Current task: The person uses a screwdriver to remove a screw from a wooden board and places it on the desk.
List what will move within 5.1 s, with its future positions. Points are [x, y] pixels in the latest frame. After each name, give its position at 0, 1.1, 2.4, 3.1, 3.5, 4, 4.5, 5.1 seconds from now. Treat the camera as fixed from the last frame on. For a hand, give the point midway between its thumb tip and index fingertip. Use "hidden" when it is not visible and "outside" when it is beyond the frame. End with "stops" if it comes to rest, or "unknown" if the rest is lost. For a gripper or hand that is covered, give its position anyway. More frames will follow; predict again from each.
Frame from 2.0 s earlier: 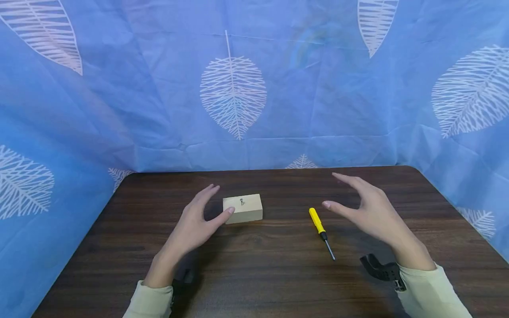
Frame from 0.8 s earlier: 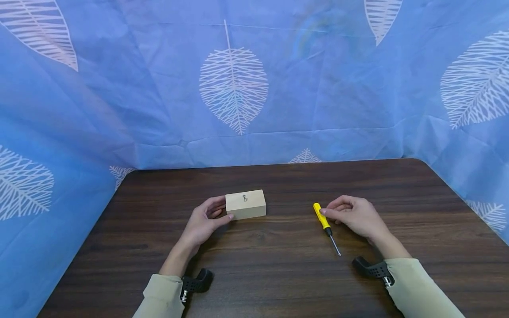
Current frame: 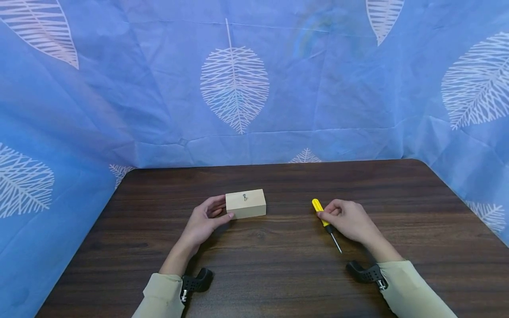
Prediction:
yellow-handled screwdriver: [325, 222] [296, 181] [250, 169] [247, 173] [248, 172] [242, 173] stops
right hand: [327, 215] [302, 177] [256, 167] [252, 171] [252, 171] [245, 172] [246, 175] [243, 177]

